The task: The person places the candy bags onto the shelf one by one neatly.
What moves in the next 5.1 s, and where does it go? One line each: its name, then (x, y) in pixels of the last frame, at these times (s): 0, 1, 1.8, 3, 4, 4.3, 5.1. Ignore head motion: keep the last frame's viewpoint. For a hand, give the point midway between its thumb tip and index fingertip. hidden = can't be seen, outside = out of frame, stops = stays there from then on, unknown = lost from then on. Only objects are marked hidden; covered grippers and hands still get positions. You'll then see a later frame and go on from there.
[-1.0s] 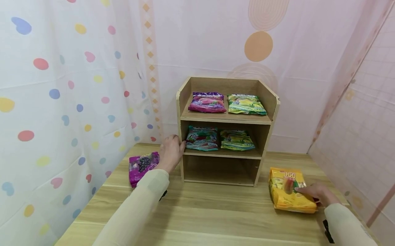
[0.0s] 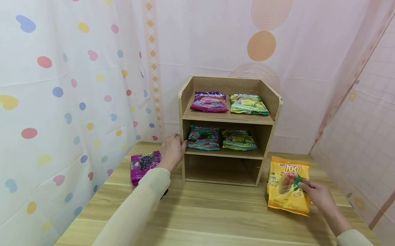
yellow mango candy bag: (281, 192) (263, 185) (241, 192) (236, 180) (237, 173) stops

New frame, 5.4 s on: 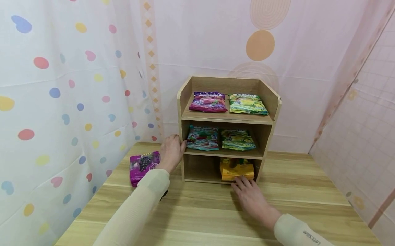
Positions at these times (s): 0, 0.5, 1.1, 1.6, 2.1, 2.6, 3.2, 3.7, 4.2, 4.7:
purple grape candy bag: (144, 167) (144, 167) (144, 167) (144, 167) (144, 167) (149, 167) (148, 168) (149, 175) (160, 197) (189, 189)
left hand: (174, 142) (174, 142) (174, 142) (174, 142) (174, 141) (145, 152) (127, 171) (133, 168) (147, 180) (173, 175)
right hand: (226, 188) (228, 186) (249, 156) (257, 138) (255, 142) stops

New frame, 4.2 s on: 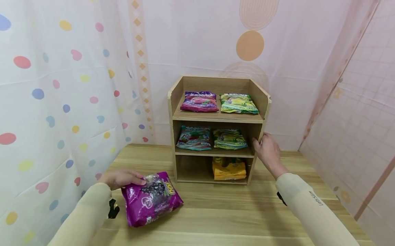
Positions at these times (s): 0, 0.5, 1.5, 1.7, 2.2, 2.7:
purple grape candy bag: (152, 199) (181, 190) (194, 181) (194, 177) (195, 172) hidden
left hand: (138, 183) (165, 177) (186, 193) (187, 186) (189, 180) unknown

